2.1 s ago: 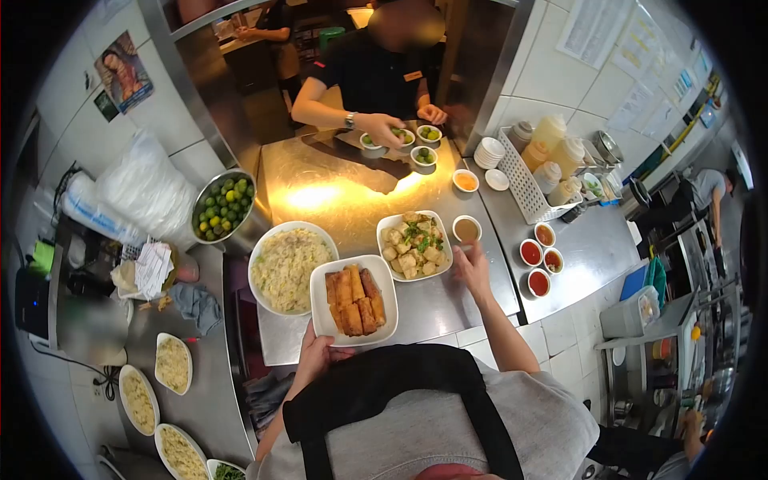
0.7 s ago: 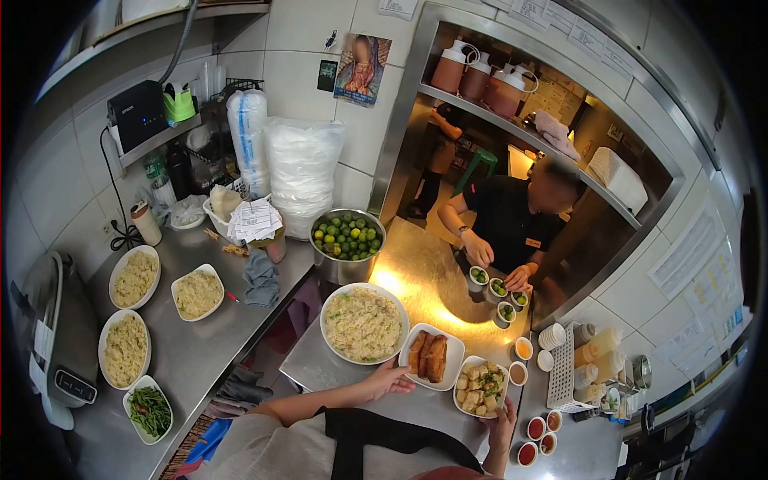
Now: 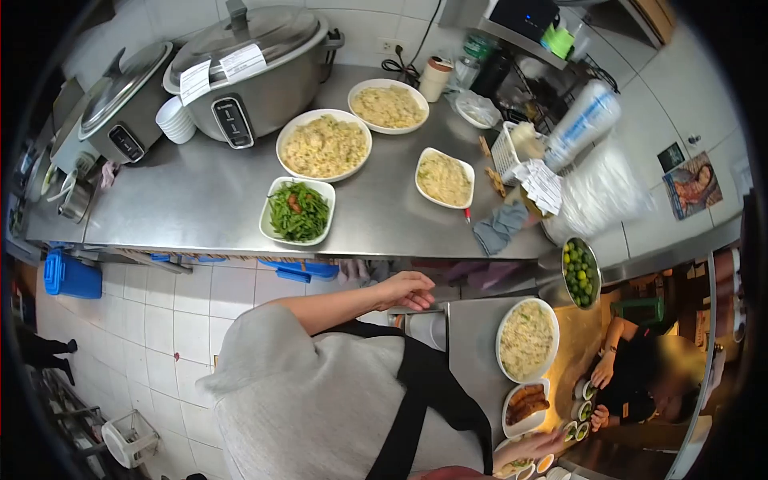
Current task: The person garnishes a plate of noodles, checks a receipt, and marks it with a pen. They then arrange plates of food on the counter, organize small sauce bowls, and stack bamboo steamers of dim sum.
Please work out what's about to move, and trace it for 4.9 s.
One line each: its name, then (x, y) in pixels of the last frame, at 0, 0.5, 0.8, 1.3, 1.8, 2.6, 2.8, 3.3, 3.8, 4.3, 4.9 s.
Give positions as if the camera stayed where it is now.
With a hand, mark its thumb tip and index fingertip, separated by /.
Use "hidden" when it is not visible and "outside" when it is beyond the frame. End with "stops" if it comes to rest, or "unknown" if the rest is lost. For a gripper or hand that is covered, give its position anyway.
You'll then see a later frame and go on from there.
round white plate of noodles: hidden hidden hidden (138, 194) (138, 194) (138, 194) (138, 194) (138, 194) (143, 194) (135, 204) (126, 205)
white paper receipt: hidden hidden hidden hidden hidden (286, 242) (201, 273) (128, 275) (134, 233) (130, 245) (103, 236)
grey-blue wiping cloth: (499, 227) (499, 227) (499, 227) (499, 227) (499, 227) (499, 227) (499, 227) (499, 227) (499, 227) (514, 234) (296, 207)
left hand: (429, 283)/(433, 285) (387, 240)/(393, 238) (404, 246)/(409, 243) (379, 230)/(385, 222) (261, 167)/(260, 164) (300, 225)/(304, 213) (224, 253)/(221, 238) (142, 271)/(146, 263) (135, 224)/(142, 222) (131, 239)/(138, 237) (114, 227)/(120, 229)
right hand: (559, 430)/(566, 426) (720, 231)/(731, 230) unknown

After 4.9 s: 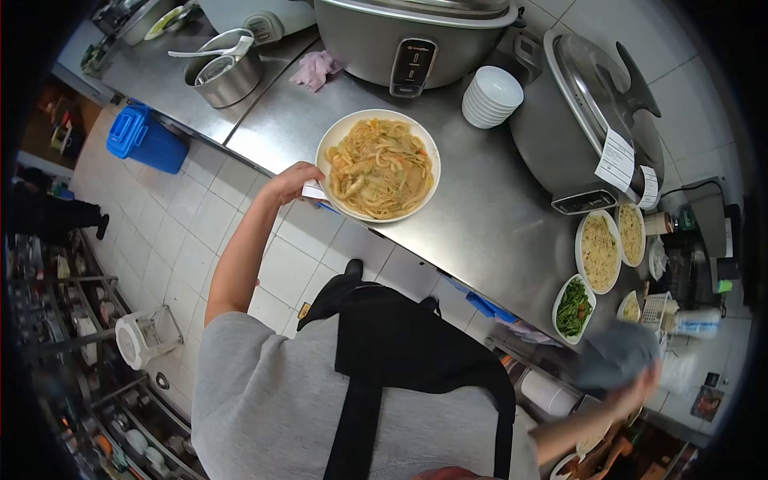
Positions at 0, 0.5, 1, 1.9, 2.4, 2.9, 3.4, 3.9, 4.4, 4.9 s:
round white plate of noodles: (379, 166) (368, 160) (367, 160) (381, 167) (404, 199) (492, 449) outside outside stops
white paper receipt: (314, 191) (313, 196) (312, 194) (364, 235) (343, 244) (424, 418) outside outside outside outside
grey-blue wiping cloth: (614, 356) (486, 201) (451, 168) (464, 203) (484, 208) stops
left hand: (323, 172)/(327, 176) (321, 167)/(321, 173) (318, 169)/(323, 173) (356, 203)/(364, 209) (346, 224)/(357, 216) (447, 420)/(458, 406) outside outside outside outside
right hand: (642, 363)/(654, 355) (487, 131)/(483, 129) (426, 119)/(409, 115) (470, 197)/(463, 184) (457, 216)/(451, 213) (479, 462)/(495, 456) outside outside outside outside

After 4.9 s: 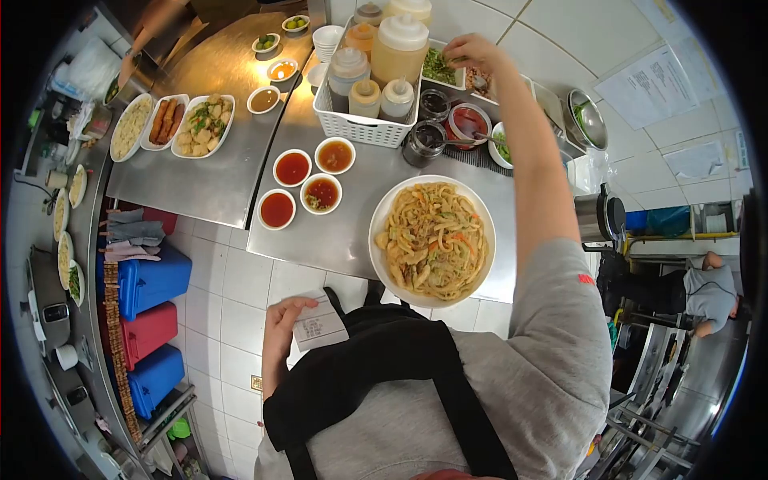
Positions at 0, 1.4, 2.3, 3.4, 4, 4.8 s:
square white dish of spring rolls: (166, 121) (166, 121) (166, 121) (196, 68) (179, 66) (179, 66)
square white dish of fried tofu: (204, 126) (204, 126) (204, 126) (204, 126) (202, 116) (205, 65)
round white plate of noodles: (432, 240) (424, 240) (171, 291) (161, 175) (154, 173) (169, 129)
white paper receipt: (318, 322) (398, 309) (188, 362) (151, 239) (141, 233) (114, 201)
left hand: (300, 302)/(314, 303) (391, 284)/(399, 274) (169, 343)/(182, 329) (144, 223)/(156, 219) (135, 212)/(149, 213) (110, 196)/(114, 185)
right hand: (445, 52)/(443, 50) (476, 75)/(483, 77) (136, 321)/(128, 315) (210, 46)/(216, 42) (220, 133)/(230, 128) (212, 54)/(212, 65)

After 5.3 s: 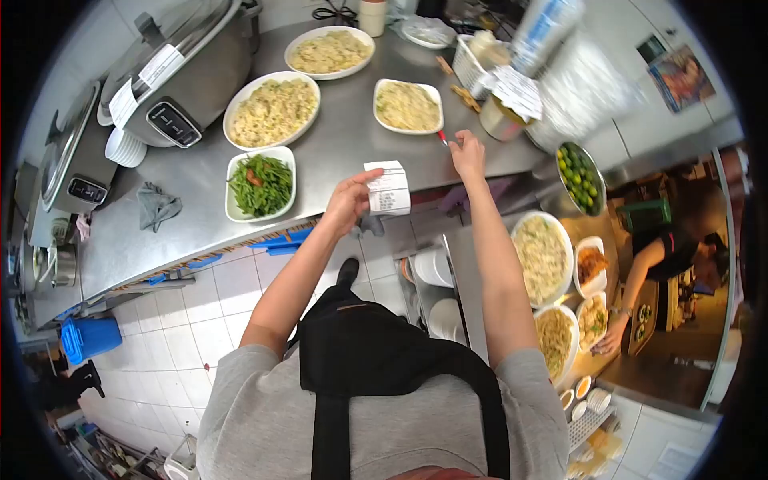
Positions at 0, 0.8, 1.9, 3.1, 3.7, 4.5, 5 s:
white paper receipt: (386, 188) (370, 162) (367, 183) (459, 314) (455, 305) (505, 311) (573, 382)
red pen: (445, 140) (421, 186) (419, 181) (599, 405) (596, 387) (603, 369) (539, 356)
square white dish of green vegetables: (260, 185) (260, 185) (260, 185) (600, 377) (592, 365) (590, 349) (590, 349)
left hand: (369, 188)/(383, 170) (366, 179)/(366, 148) (363, 196)/(362, 165) (462, 302)/(470, 300) (459, 292)/(464, 289) (501, 304)/(514, 292) (579, 376)/(590, 362)
right hand: (451, 139)/(457, 132) (386, 161)/(392, 159) (377, 158)/(377, 159) (587, 400)/(594, 392) (585, 386)/(588, 378) (600, 373)/(600, 374) (597, 475)/(601, 474)

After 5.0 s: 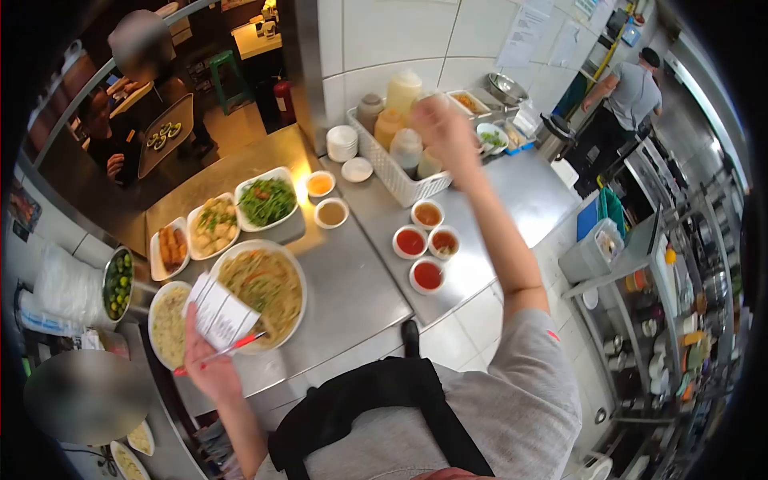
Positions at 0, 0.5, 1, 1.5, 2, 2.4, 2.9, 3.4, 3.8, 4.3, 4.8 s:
white paper receipt: (221, 313) (289, 290) (304, 276) (308, 275) (283, 299) (234, 381) (223, 442) (243, 417) (259, 404) (219, 472) outside
red pen: (221, 354) (312, 303) (329, 286) (333, 287) (288, 335) (234, 419) (230, 472) (264, 438) (288, 425) outside outside
small metal garnish spoon: hidden (476, 111) (475, 103) (478, 105) (467, 43) (279, 103) (211, 199) (316, 37) (472, 97) hidden hidden
left hand: (192, 337)/(193, 300) (270, 316)/(254, 286) (289, 299)/(270, 273) (291, 298)/(275, 273) (256, 328)/(255, 299) (215, 408)/(214, 378) (215, 469)/(208, 444) (235, 450)/(220, 419) (250, 439)/(237, 412) outside/(207, 474) outside
right hand: (418, 124)/(418, 112) (480, 101)/(479, 101) (476, 96)/(474, 94) (481, 99)/(480, 99) (482, 42)/(486, 44) (298, 93)/(302, 92) (212, 191)/(210, 192) (342, 44)/(342, 44) (472, 92)/(476, 88) (244, 469)/(232, 462) outside/(180, 479)

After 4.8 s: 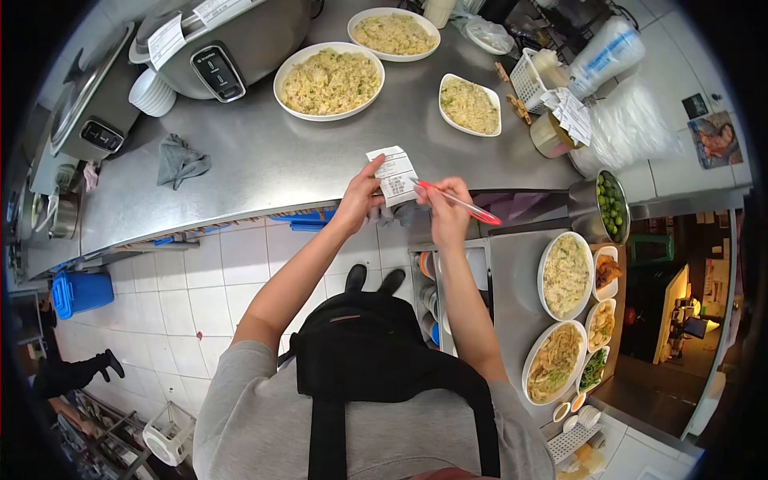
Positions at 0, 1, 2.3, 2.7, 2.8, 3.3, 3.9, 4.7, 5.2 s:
white paper receipt: (394, 175) (399, 160) hidden (400, 160) (402, 160) (411, 162) (606, 90) hidden hidden
red pen: (458, 202) (434, 200) (435, 200) (436, 202) (445, 199) (518, 153) (522, 145) stops
right hand: (428, 185)/(436, 183) (406, 181)/(414, 181) (412, 178)/(417, 179) (414, 179)/(420, 181) (421, 176)/(427, 178) (510, 158)/(518, 160) (619, 92)/(620, 88) (523, 191)/(533, 173) (439, 286)/(444, 267)

